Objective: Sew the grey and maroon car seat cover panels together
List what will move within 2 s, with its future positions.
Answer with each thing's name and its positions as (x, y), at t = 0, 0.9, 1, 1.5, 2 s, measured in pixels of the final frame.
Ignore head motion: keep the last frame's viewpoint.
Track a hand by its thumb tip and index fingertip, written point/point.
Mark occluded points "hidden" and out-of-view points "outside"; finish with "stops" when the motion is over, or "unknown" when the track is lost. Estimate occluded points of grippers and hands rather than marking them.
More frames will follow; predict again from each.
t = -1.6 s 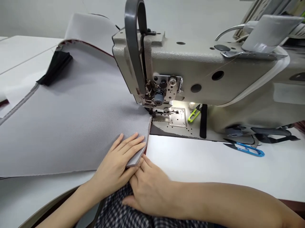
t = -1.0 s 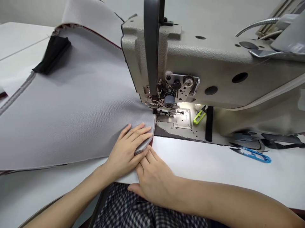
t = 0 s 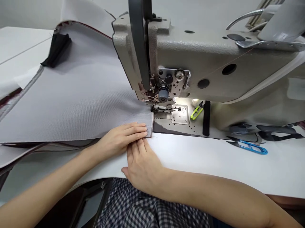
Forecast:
grey and maroon car seat cover: (83, 92) (80, 79) (81, 79) (81, 78) hidden
left hand: (138, 140)/(149, 135) (143, 114)/(150, 112) (143, 112)/(150, 110) (135, 109)/(150, 110) unknown
right hand: (120, 168)/(129, 143) (122, 139)/(135, 119) (122, 138)/(135, 118) (120, 139)/(125, 141) (119, 140)/(118, 145)

